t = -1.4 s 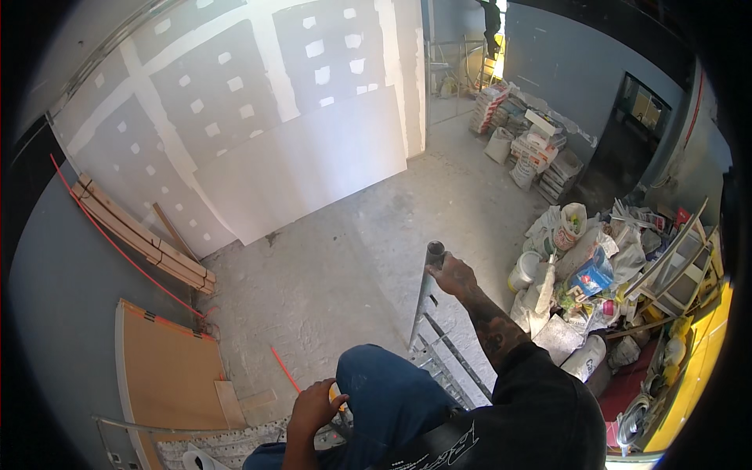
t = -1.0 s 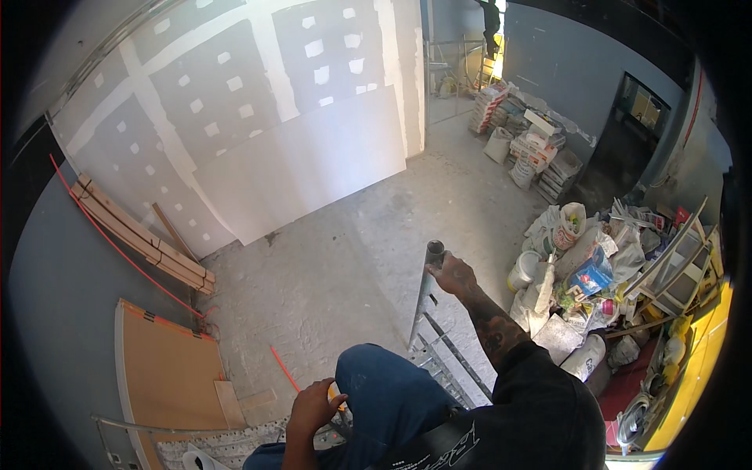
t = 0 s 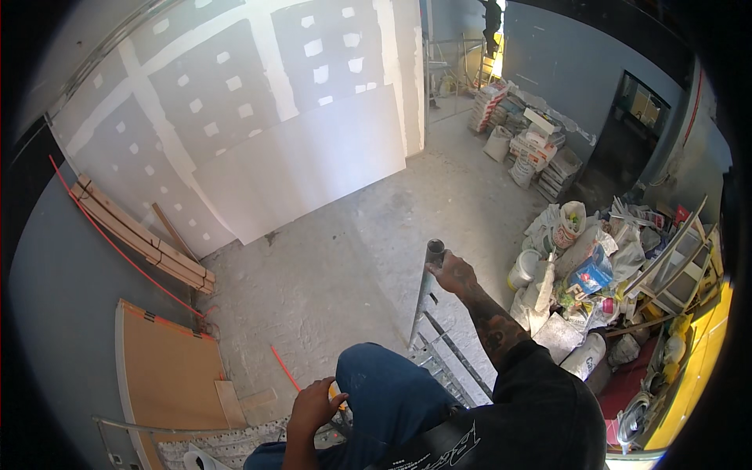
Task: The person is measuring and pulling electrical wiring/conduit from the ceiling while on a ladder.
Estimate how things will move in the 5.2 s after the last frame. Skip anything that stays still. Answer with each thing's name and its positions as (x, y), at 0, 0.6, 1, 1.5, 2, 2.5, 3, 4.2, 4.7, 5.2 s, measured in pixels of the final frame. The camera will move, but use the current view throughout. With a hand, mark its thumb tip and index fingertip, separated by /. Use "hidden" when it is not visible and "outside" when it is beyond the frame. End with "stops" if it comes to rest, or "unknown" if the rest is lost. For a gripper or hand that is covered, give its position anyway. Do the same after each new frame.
left hand: (348, 395)/(331, 380) (195, 344)/(143, 297) unknown

